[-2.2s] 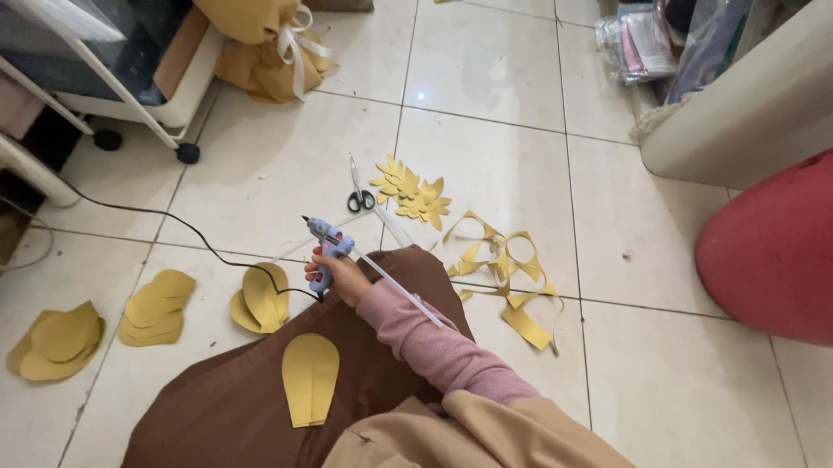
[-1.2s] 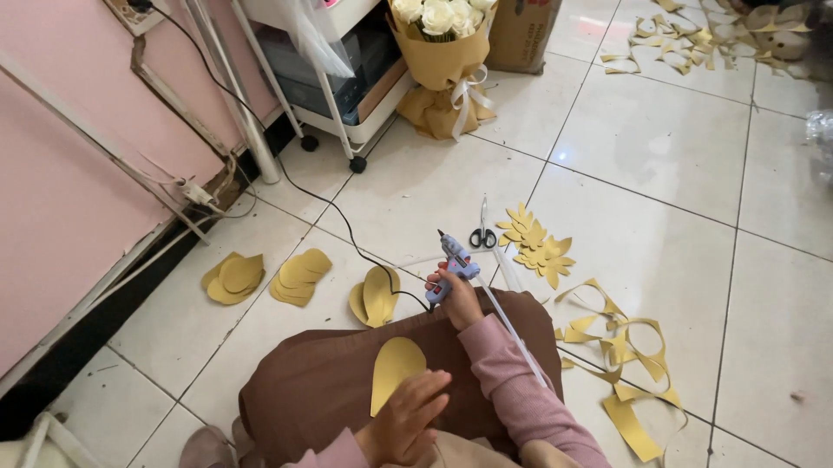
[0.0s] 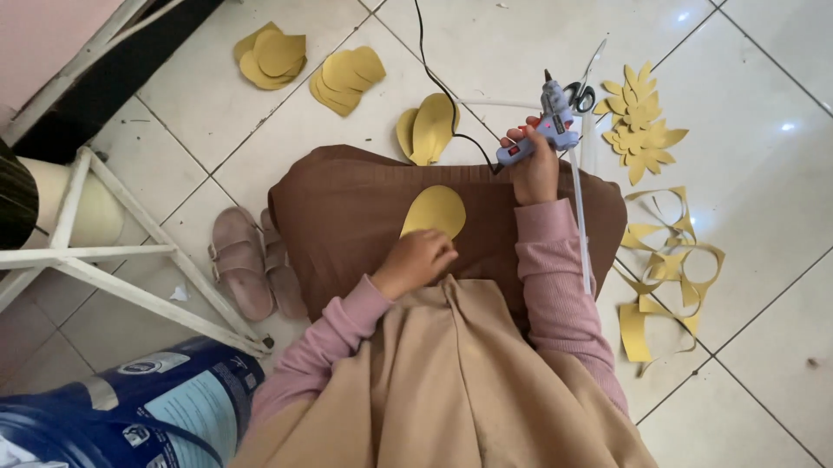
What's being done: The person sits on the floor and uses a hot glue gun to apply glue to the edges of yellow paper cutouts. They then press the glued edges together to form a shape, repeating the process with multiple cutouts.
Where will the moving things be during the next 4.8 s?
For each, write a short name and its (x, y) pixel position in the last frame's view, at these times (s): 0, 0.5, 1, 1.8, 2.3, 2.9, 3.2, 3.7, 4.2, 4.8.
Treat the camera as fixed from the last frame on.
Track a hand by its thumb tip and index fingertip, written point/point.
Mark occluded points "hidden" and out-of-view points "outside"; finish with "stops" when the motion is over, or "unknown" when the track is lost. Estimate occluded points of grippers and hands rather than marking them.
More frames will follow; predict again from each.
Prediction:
lavender hot glue gun: (554, 120) (561, 115) (559, 111) (559, 116) (562, 114) (560, 113) (559, 109) (539, 125) (539, 144) (527, 146)
yellow paper petal: (435, 214) (440, 228) (438, 229) (439, 210) (428, 201) (416, 173) (413, 174) (412, 79) (463, 46) (448, 66)
left hand: (452, 258)/(446, 254) (426, 243)/(411, 206) (429, 236)/(418, 236) (423, 207)/(421, 189) (410, 198)/(411, 201) (413, 192)/(402, 187) (416, 197)/(401, 189) (422, 117)/(406, 106) (447, 79)/(443, 67) (442, 100)/(440, 93)
right hand: (530, 124)/(528, 122) (536, 123)/(529, 122) (528, 122)/(527, 121) (530, 122)/(531, 115) (535, 121)/(535, 114) (532, 121)/(533, 116) (532, 122)/(533, 116) (518, 134)/(505, 129) (517, 159)/(506, 149) (508, 156)/(513, 153)

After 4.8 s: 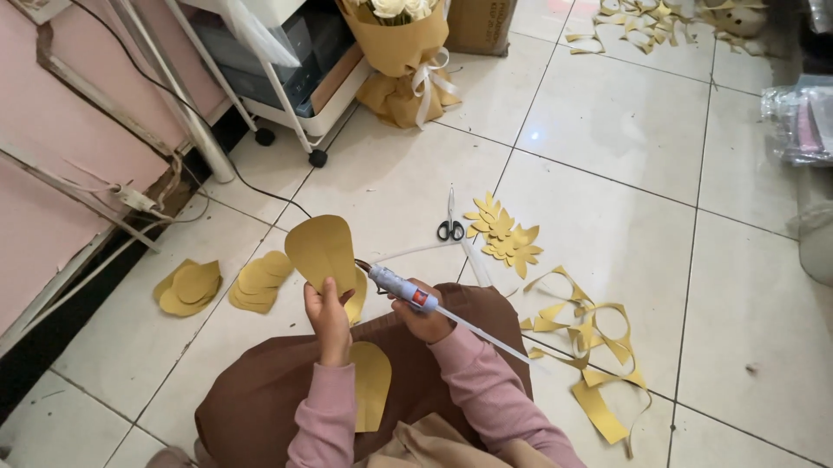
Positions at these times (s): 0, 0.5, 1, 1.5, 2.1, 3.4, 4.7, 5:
lavender hot glue gun: (401, 287) (395, 293) (405, 295) (399, 296) (404, 293) (432, 260) (424, 268) (414, 270)
yellow paper petal: (321, 254) (321, 247) (329, 249) (336, 248) (335, 254) (374, 276) (376, 277) (359, 276)
left hand: (326, 277)/(324, 272) (322, 272)/(319, 267) (328, 271)/(327, 267) (332, 272)/(333, 266) (331, 275)/(334, 270) (373, 302)/(374, 299) (385, 302)/(377, 320) (377, 295)/(369, 315)
right hand: (390, 300)/(394, 296) (389, 306)/(398, 300) (390, 306)/(392, 304) (390, 305)/(401, 314) (398, 305)/(412, 319) (396, 294)/(410, 284) (389, 298)/(400, 294) (381, 307)/(393, 284)

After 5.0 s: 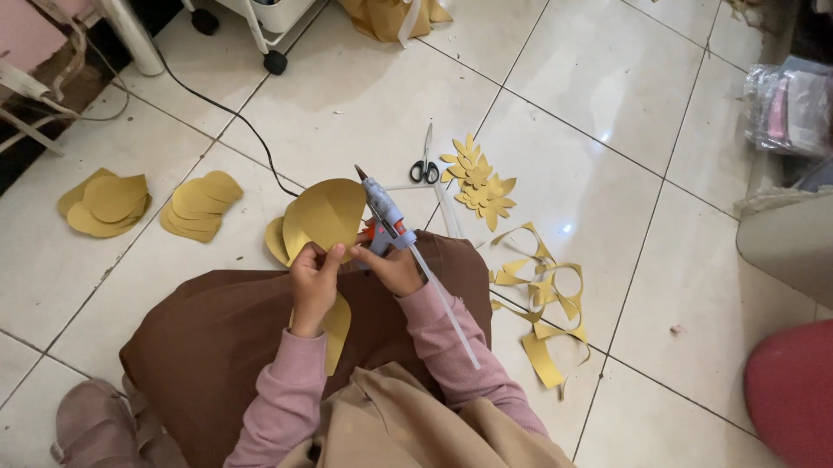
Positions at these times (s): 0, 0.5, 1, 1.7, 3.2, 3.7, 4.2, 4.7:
lavender hot glue gun: (385, 214) (383, 210) (382, 213) (425, 197) (413, 196) (407, 198) (359, 222) (380, 220)
yellow paper petal: (325, 218) (319, 212) (322, 223) (300, 230) (306, 233) stops
yellow paper petal: (337, 331) (337, 331) (337, 331) (337, 331) (332, 327) (316, 311) (318, 276) (282, 245)
left hand: (343, 240)/(332, 261) (338, 241)/(331, 260) (346, 242)/(340, 248) (309, 250)/(277, 244) (317, 320)/(298, 330) (298, 304)/(308, 295) (297, 263)/(299, 284) (293, 257)/(292, 253)
right hand: (345, 252)/(360, 227) (349, 246)/(362, 226) (348, 251)/(364, 228) (396, 205)/(394, 206) (386, 211)/(392, 205) (381, 213)/(388, 208) (333, 263)/(346, 237) (359, 241)/(361, 224)

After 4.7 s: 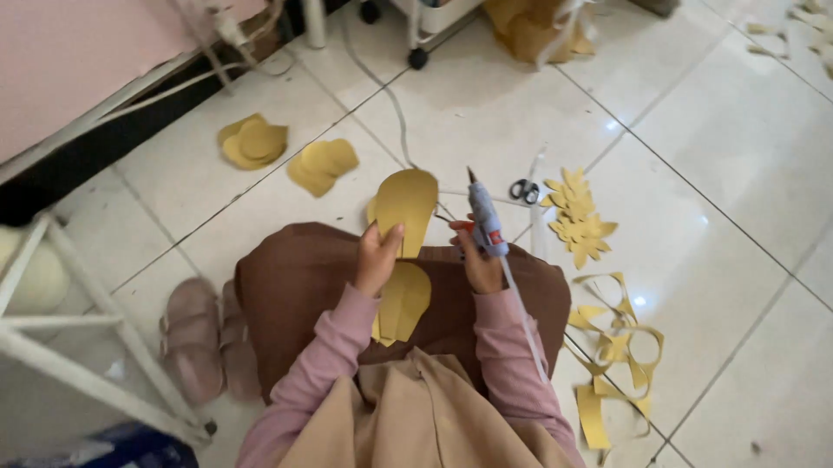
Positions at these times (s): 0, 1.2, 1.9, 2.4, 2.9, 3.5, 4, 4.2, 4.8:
lavender hot glue gun: (485, 218) (449, 239) (473, 217) (475, 213) (475, 213) (423, 188) (437, 197) (435, 197) (454, 201)
yellow paper petal: (405, 211) (403, 183) (404, 182) (423, 206) (361, 178) (368, 196) (379, 202) (380, 203) (394, 209)
left hand: (402, 227)/(400, 223) (395, 200)/(399, 191) (403, 206)/(403, 198) (406, 224)/(411, 227) (353, 205)/(364, 206) (360, 217)/(372, 205) (374, 219)/(356, 206) (373, 222)/(361, 208) (391, 234)/(377, 237)
right hand: (461, 231)/(466, 218) (437, 249)/(447, 254) (441, 237)/(453, 225) (437, 232)/(447, 219) (445, 231)/(448, 226) (392, 217)/(401, 198) (399, 224)/(410, 207) (397, 227)/(408, 208) (411, 233)/(424, 217)

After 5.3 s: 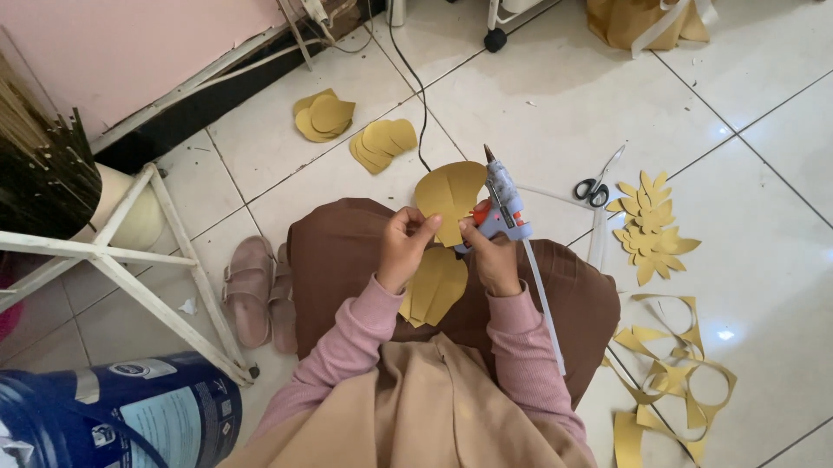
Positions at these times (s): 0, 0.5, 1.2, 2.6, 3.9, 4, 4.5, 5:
lavender hot glue gun: (504, 198) (496, 199) (493, 200) (600, 195) (502, 201) (505, 201) (548, 199) (545, 196)
yellow paper petal: (437, 285) (437, 285) (437, 285) (440, 283) (434, 250) (436, 251) (467, 245) (451, 248)
yellow paper petal: hidden hidden hidden hidden (438, 297) (440, 301) (448, 292) (435, 271)
left hand: (440, 215)/(428, 225) (437, 211)/(425, 223) (454, 219)/(445, 230) (434, 293)/(421, 259) (427, 227)/(412, 238) (426, 230)/(412, 241) (422, 249)/(415, 241) (445, 262)/(444, 254)
right hand: (460, 222)/(475, 209) (450, 227)/(467, 210) (441, 230)/(463, 213) (554, 196)/(563, 196) (463, 232)/(489, 205) (468, 233)/(487, 212) (504, 225)/(522, 208) (503, 215)/(521, 204)

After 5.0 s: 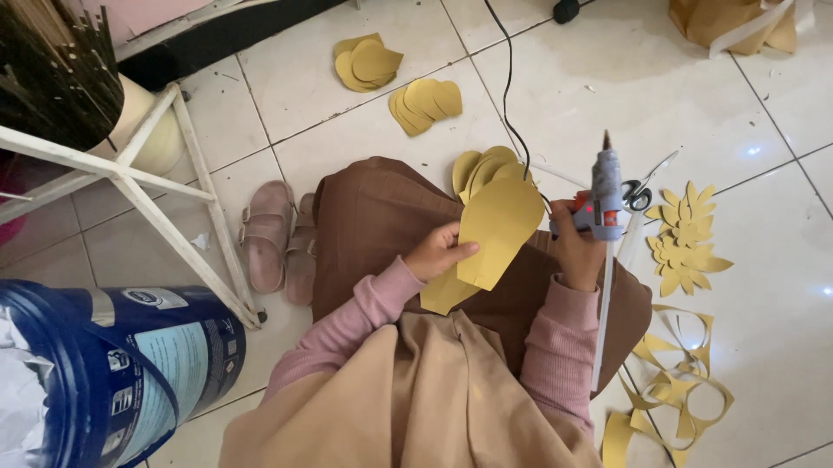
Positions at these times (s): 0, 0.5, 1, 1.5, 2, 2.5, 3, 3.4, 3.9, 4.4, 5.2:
lavender hot glue gun: (605, 192) (577, 191) (610, 193) (574, 193) (554, 196) (547, 203) (537, 210) (526, 211) (531, 208) (530, 210) (549, 193)
yellow paper petal: (498, 230) (511, 218) (525, 196) (502, 202) (464, 132) (463, 116) (486, 115) (500, 125) (507, 131) (504, 131) (448, 104)
yellow paper petal: (474, 250) (465, 227) (461, 223) (452, 269) stops
left hand: (485, 243)/(483, 234) (476, 223)/(462, 222) (453, 222)/(446, 231) (474, 226)/(482, 221) (462, 181)/(460, 178) (456, 152)/(456, 145) (476, 150)/(475, 148) (485, 149)/(488, 151) (490, 154)/(494, 155) (489, 150)/(492, 158) (446, 148)/(446, 142)
right hand: (555, 204)/(576, 196) (539, 205)/(552, 192) (559, 202)/(575, 198) (530, 199)/(541, 196) (535, 208)/(549, 199) (528, 212)/(542, 204) (516, 218)/(533, 208) (510, 223)/(522, 220) (515, 220)/(527, 228) (514, 217)/(525, 228) (521, 200)/(537, 194)

